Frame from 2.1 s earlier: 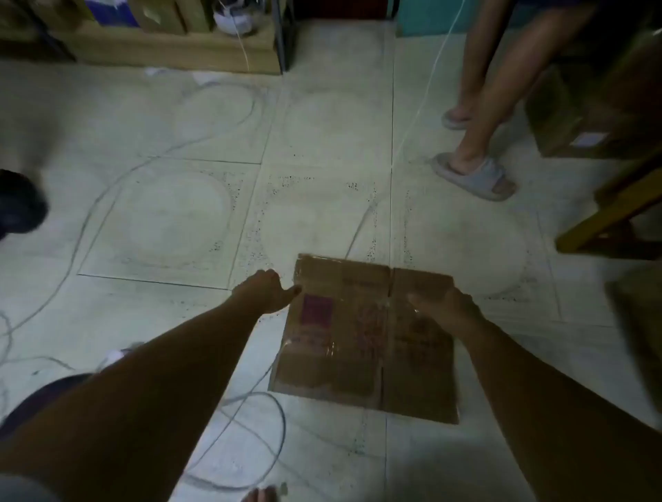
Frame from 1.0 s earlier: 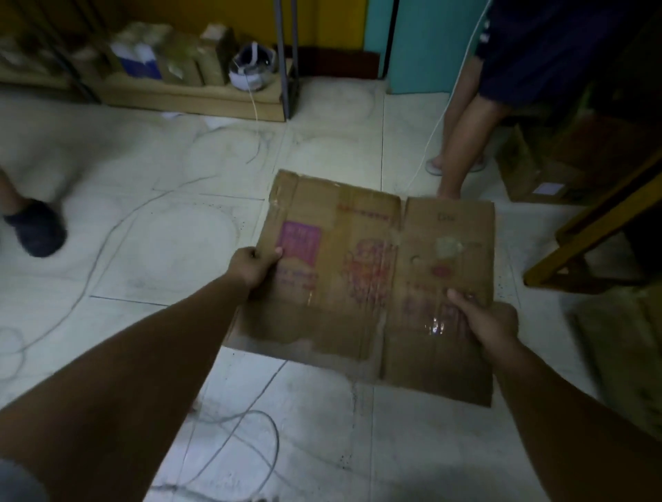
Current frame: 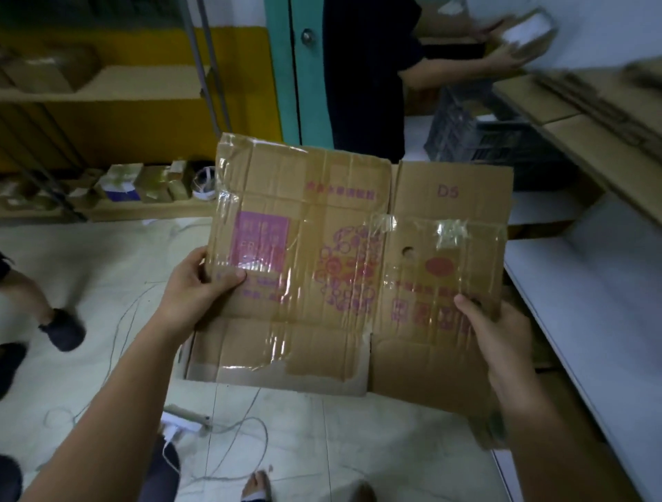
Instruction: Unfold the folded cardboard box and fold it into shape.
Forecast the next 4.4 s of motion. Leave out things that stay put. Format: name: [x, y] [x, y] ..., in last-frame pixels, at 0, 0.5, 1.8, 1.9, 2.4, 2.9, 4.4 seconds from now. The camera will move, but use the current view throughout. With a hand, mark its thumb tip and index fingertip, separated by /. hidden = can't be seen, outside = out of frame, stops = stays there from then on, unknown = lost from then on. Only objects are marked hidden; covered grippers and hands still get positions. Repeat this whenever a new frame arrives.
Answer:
brown cardboard box with purple print: [350, 274] [445, 323] outside hidden hidden hidden hidden
left hand: [244, 275]/[230, 252] [347, 276]/[349, 254] outside outside unknown
right hand: [457, 298]/[463, 295] [574, 417]/[576, 433] unknown

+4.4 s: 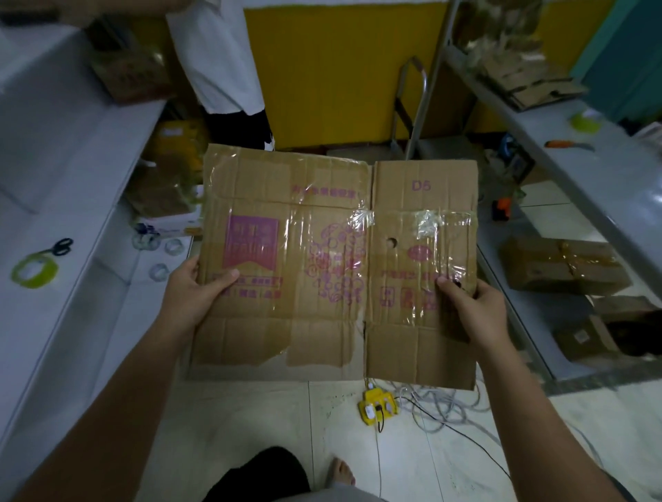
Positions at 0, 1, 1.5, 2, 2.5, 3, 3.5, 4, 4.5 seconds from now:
brown cardboard box with purple print: [337, 269] [344, 136] [389, 94] [432, 70] [479, 74] [566, 96] [620, 94] [647, 101] [634, 111]
left hand: [239, 271]/[228, 254] [281, 129]/[278, 120] [335, 82]/[332, 74] [389, 58]/[388, 54] [443, 56]/[445, 50] [524, 67]/[522, 63] [582, 59]/[575, 57] [615, 69]/[615, 68] [610, 74]/[608, 79]
right hand: [439, 280]/[446, 283] [413, 151]/[418, 156] [447, 112]/[454, 120] [481, 89]/[483, 97] [523, 102]/[522, 114] [617, 125]/[612, 147] outside outside outside

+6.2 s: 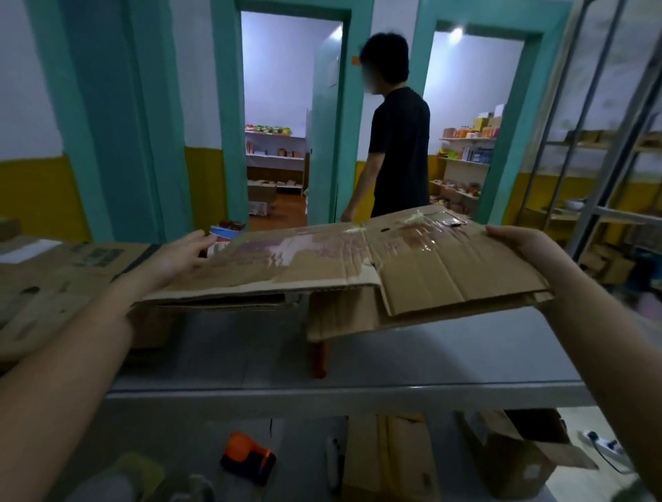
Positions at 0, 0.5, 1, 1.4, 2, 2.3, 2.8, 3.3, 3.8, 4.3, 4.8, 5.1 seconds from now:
brown cardboard box with purple print: [352, 269] [355, 294] [360, 294] [358, 247] [433, 201] [444, 240] [429, 257] [440, 259] [444, 258] [428, 250] [422, 251] [417, 250]
left hand: [220, 233]/[218, 228] [307, 332]/[322, 301] [302, 275]/[310, 261] [270, 172]/[273, 156] [327, 149]/[335, 169] [355, 203]/[354, 192] [351, 229]/[341, 181] [356, 234]/[355, 184] [379, 241]/[364, 217] [356, 292]/[352, 267] [364, 286]/[363, 261] [359, 282]/[358, 262]
right hand: [482, 226]/[482, 241] [469, 261]/[459, 272] [550, 281]/[480, 281] [414, 283]/[415, 265] [516, 206]/[516, 186] [522, 243]/[516, 230] [512, 237]/[550, 189] [415, 340]/[404, 294] [418, 297]/[401, 281] [420, 309]/[410, 288] [447, 317]/[461, 317] [450, 294]/[477, 279]

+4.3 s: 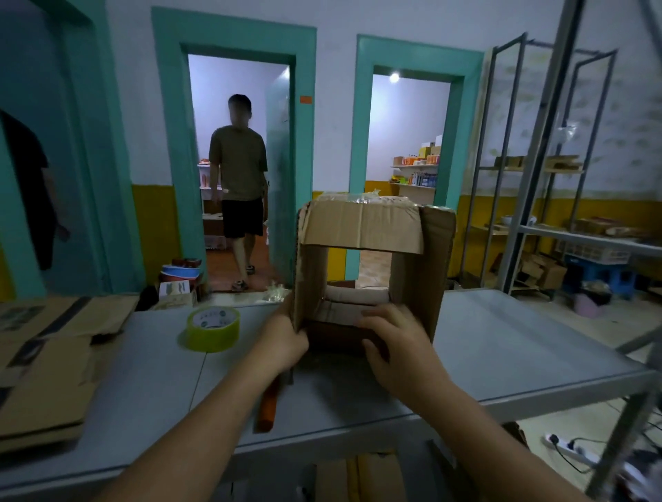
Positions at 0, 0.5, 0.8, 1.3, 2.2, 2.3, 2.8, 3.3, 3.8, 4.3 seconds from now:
brown cardboard box with purple print: [370, 282] [368, 282] [363, 280] [360, 282] [364, 280] [366, 279] [367, 279] [355, 279] [350, 266] [326, 251]
left hand: [305, 329]/[300, 303] [311, 323]/[310, 297] [306, 319]/[305, 298] [305, 320]/[301, 317] [314, 324]/[304, 278] [336, 303]/[312, 282] [313, 289]/[313, 268] [324, 328]/[310, 273] [332, 298]/[311, 262] [314, 280]/[298, 249]
right hand: [366, 342]/[354, 322] [394, 347]/[407, 345] [391, 324]/[414, 307] [397, 298]/[389, 258] [412, 288]/[413, 272] [413, 285]/[410, 271] [398, 311]/[405, 285] [370, 331]/[405, 285] [378, 316]/[406, 281] [364, 273]/[385, 248]

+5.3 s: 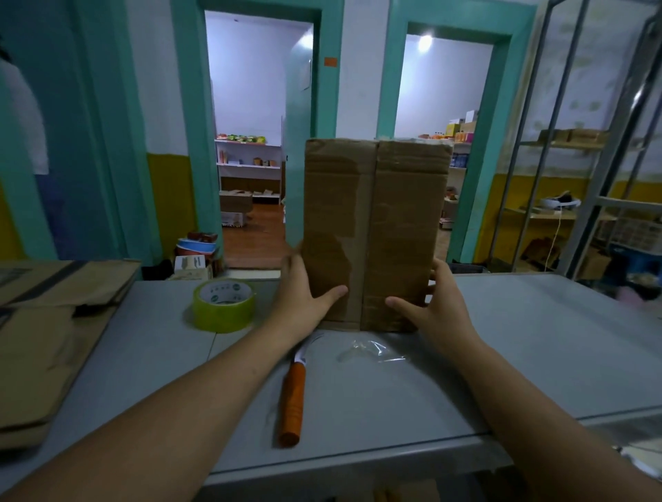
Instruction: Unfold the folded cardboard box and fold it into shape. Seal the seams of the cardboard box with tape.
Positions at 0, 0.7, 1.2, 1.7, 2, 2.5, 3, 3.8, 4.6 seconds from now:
yellow-green tape roll: [224, 304] [224, 304] [237, 310] [269, 310] [294, 318] [316, 359] [325, 360] [322, 287] [298, 339]
left hand: [347, 286]/[310, 249] [342, 294]/[314, 207] [243, 322]/[249, 302] [266, 374]/[272, 330] [290, 388]/[295, 342] [346, 447]/[348, 298] [330, 353]/[340, 322] [323, 343]/[330, 303] [313, 410]/[307, 346]
right hand: [388, 299]/[415, 257] [394, 307]/[438, 245] [397, 352]/[414, 301] [281, 396]/[319, 256] [286, 388]/[334, 254] [360, 330]/[352, 283] [350, 327]/[333, 276] [362, 254]/[343, 247] [346, 303]/[343, 309]

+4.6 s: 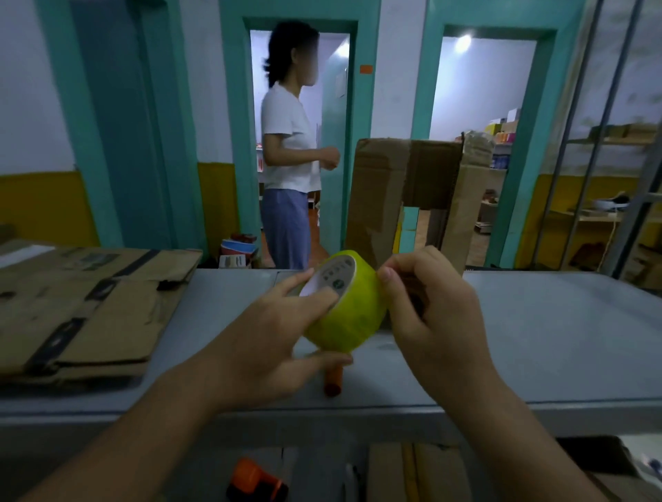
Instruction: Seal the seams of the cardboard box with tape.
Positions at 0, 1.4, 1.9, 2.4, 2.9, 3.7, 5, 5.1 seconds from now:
brown cardboard box with purple print: [416, 223] [416, 223] [416, 223] [416, 223] [416, 223] [416, 223] [415, 238] [414, 234]
yellow-green tape roll: [342, 300] [254, 247] [257, 256] [262, 255] [271, 263] [393, 301] [549, 340] [553, 339]
left hand: [354, 357]/[348, 312] [284, 260]/[281, 246] [297, 285]/[285, 256] [292, 261]/[280, 270] [277, 264]/[285, 272] [393, 265]/[397, 301] [454, 175]/[430, 127] [452, 177]/[425, 137]
right hand: [382, 274]/[379, 279] [285, 255]/[266, 234] [278, 258]/[276, 254] [291, 242]/[286, 245] [307, 201]/[307, 221] outside/[446, 40] [513, 92]/[507, 100] [495, 93]/[493, 98]

